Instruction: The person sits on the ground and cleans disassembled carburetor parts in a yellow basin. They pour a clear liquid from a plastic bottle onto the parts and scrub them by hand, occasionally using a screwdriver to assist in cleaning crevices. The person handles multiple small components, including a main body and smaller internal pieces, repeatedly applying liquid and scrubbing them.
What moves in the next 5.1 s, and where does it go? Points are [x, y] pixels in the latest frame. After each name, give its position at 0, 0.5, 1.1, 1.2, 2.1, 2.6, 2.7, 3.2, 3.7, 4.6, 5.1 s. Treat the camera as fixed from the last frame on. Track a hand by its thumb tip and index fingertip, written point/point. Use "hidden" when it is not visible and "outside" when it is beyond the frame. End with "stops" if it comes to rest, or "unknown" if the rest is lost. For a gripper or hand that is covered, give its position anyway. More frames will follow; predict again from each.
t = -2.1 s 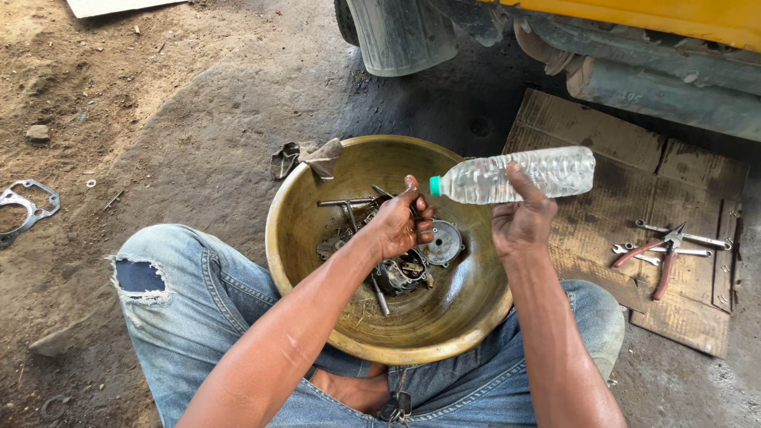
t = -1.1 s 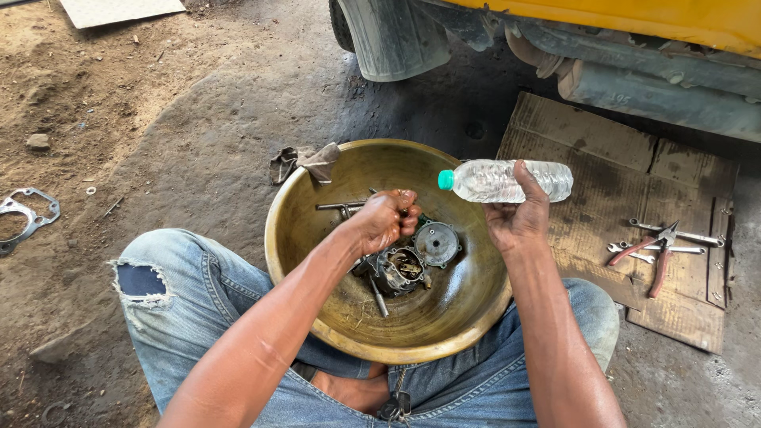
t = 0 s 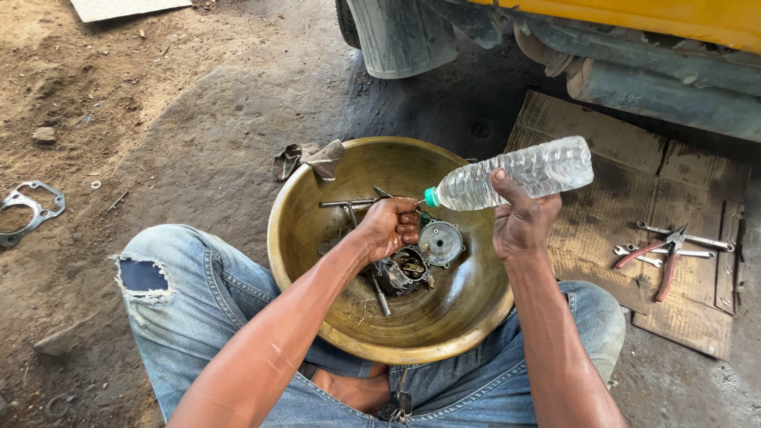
clear plastic bottle with green cap: [511, 175] [511, 175] [516, 175] [515, 174] [503, 178] [502, 176] [502, 176] [526, 176] [546, 173] [631, 172] [588, 180]
small metal spring: hidden hidden hidden hidden hidden hidden hidden hidden [380, 193] [494, 176] hidden
left hand: [411, 200]/[404, 208] [406, 198]/[406, 206] [410, 202]/[414, 210] [416, 205]/[409, 212] [416, 206]/[419, 220] [420, 210]/[424, 216] [425, 209]/[431, 219] [417, 189]/[419, 193] [385, 203]/[379, 191] [485, 181]/[498, 168] [525, 213]/[526, 205]
right hand: [497, 178]/[519, 161] [499, 177]/[520, 161] [498, 180]/[530, 157] [496, 179]/[526, 157] [482, 182]/[509, 162] [486, 179]/[509, 163] [493, 174]/[502, 169] [548, 162]/[533, 158] [579, 161]/[552, 158] [668, 177]/[640, 161] [616, 180]/[595, 169]

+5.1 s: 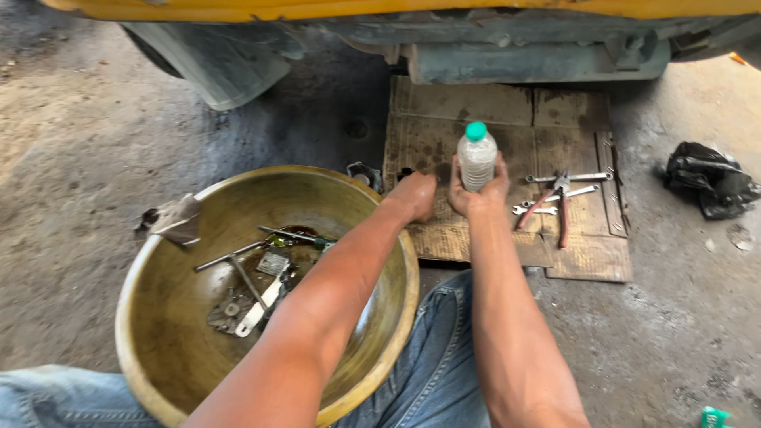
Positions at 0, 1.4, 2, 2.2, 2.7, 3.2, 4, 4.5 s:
clear plastic bottle with green cap: [477, 157] [467, 167] [433, 170] [428, 168] [411, 165] [413, 163] [415, 172] [353, 130]
carburetor main body: [303, 308] [303, 308] [303, 308] [303, 308] [293, 313] [236, 343] [238, 319] [238, 319]
round metal carburetor cover: [337, 267] [337, 267] [337, 267] [337, 267] [337, 267] [337, 267] [341, 261] [217, 237]
metal T-handle socket wrench: [252, 288] [252, 288] [252, 288] [270, 321] [248, 331] [226, 344] [234, 321] [234, 321]
flat shiny metal strip: [259, 308] [259, 308] [259, 308] [260, 316] [232, 344] stops
left hand: [422, 207]/[423, 198] [298, 219]/[295, 227] [280, 264]/[282, 257] [268, 285]/[272, 281] [325, 308]/[314, 272] [269, 354]/[290, 317] [330, 252]/[329, 231] [216, 225]/[216, 217]
right hand: [501, 152]/[480, 145] [493, 149]/[465, 154] [453, 150]/[427, 158] [447, 147]/[424, 157] [428, 143]/[408, 153] [431, 143]/[413, 152] [424, 142]/[404, 160] [356, 103]/[342, 126]

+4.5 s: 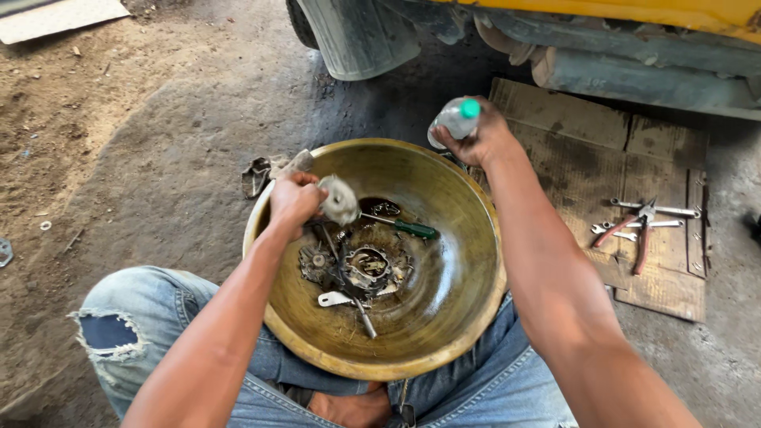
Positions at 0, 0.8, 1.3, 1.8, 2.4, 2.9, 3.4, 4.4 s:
clear plastic bottle with green cap: [453, 122] [429, 125] stops
carburetor main body: [367, 269] [353, 273] [345, 287] [337, 296] [334, 296] [330, 293] [320, 272] [320, 272]
round metal carburetor cover: [338, 200] [287, 250] stops
green-handled screwdriver: [401, 225] [401, 225] [401, 225] [389, 229] [372, 267] stops
left hand: [322, 191]/[321, 183] [388, 272]/[376, 237] [371, 298]/[364, 264] [371, 293]/[362, 267] [373, 284]/[363, 270] [377, 269]/[369, 266] [359, 246]/[364, 233] [360, 240]/[364, 235]
right hand: [468, 97]/[444, 117] [457, 101]/[445, 117] [438, 156]/[434, 141] [426, 241]/[416, 232] [409, 271]/[402, 259] [432, 236]/[419, 222] [419, 249]/[400, 229] [411, 256]/[399, 246]

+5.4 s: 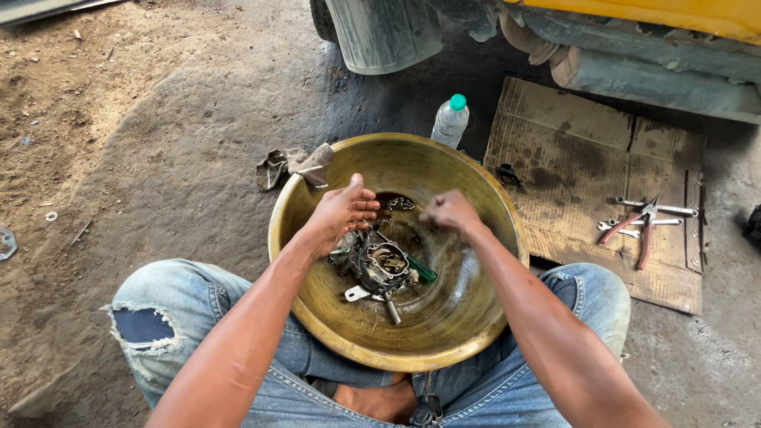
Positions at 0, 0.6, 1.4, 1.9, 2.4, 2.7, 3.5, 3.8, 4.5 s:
left hand: [357, 177]/[374, 196] [329, 177]/[354, 190] [334, 180]/[365, 192] [318, 181]/[333, 194] [329, 182]/[338, 198] [334, 185]/[340, 199] [335, 182]/[340, 198] [337, 183]/[350, 197] [334, 193]/[347, 199]
right hand: [428, 212]/[431, 219] [419, 239]/[413, 233] [386, 195]/[388, 192] [391, 209]/[375, 189] [403, 201]/[402, 199] [411, 209]/[383, 193] [428, 220]/[418, 208] [429, 244]/[427, 236] [367, 195]/[365, 189]

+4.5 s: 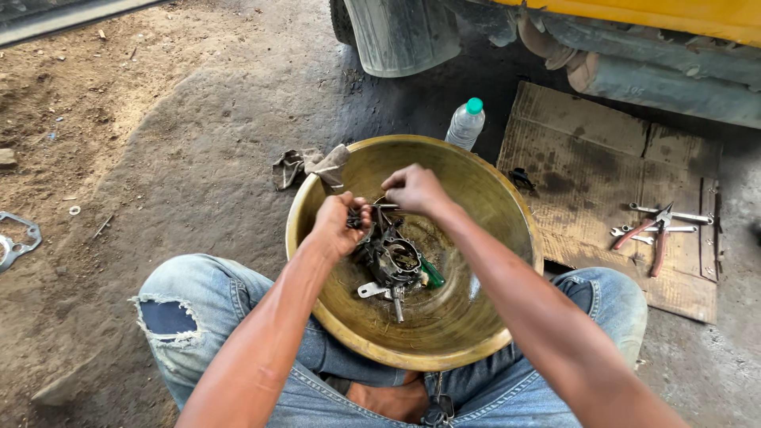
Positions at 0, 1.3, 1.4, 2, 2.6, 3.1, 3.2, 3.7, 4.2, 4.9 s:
carburetor main body: [396, 259] [439, 271] [432, 261] [432, 261] [437, 274] [434, 264] [435, 265] [424, 250] stops
green-handled screwdriver: [427, 269] hidden hidden hidden [467, 290] [444, 280] stops
metal T-handle socket wrench: [390, 263] [404, 286] [404, 284] [401, 268] [401, 268] [408, 253] [409, 253] [401, 251] [401, 251] [394, 258]
left hand: [350, 195]/[363, 201] [347, 185]/[351, 199] [348, 185]/[352, 199] [345, 187]/[350, 200] [352, 188]/[353, 202] [353, 188]/[354, 202] [353, 188]/[354, 201] [357, 189]/[359, 201] [358, 190]/[371, 199] [338, 179]/[349, 192]
right hand: [382, 198]/[381, 191] [413, 241]/[433, 236] [414, 228]/[434, 230] [405, 211]/[406, 203] [453, 229]/[459, 232] [467, 228]/[469, 230] [469, 231]/[475, 232] [470, 233]/[485, 237] [417, 184]/[417, 186] [425, 208]/[427, 207]

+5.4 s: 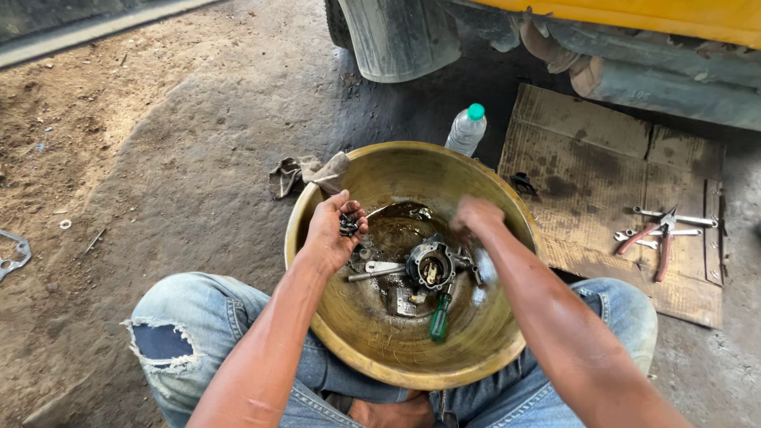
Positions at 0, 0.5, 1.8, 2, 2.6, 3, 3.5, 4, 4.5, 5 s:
handful of small dark screws: [348, 224] [343, 222] hidden hidden [350, 215] [358, 215] [359, 210] [338, 219] [392, 210] hidden
left hand: [344, 190]/[353, 205] [338, 190]/[350, 202] [402, 185]/[420, 180] [393, 181]/[412, 181] [342, 193]/[359, 193] [350, 187]/[370, 190] [349, 185]/[375, 182] [330, 190]/[354, 192] [382, 186]/[397, 179] [406, 198]/[422, 199]
right hand: [461, 229]/[466, 227] [365, 196]/[374, 203] [428, 166]/[409, 162] [408, 197]/[409, 178] [440, 216]/[432, 216] [470, 247]/[436, 226] [475, 251]/[465, 248] [364, 189]/[362, 201] [400, 196]/[381, 190] [420, 183]/[405, 200]

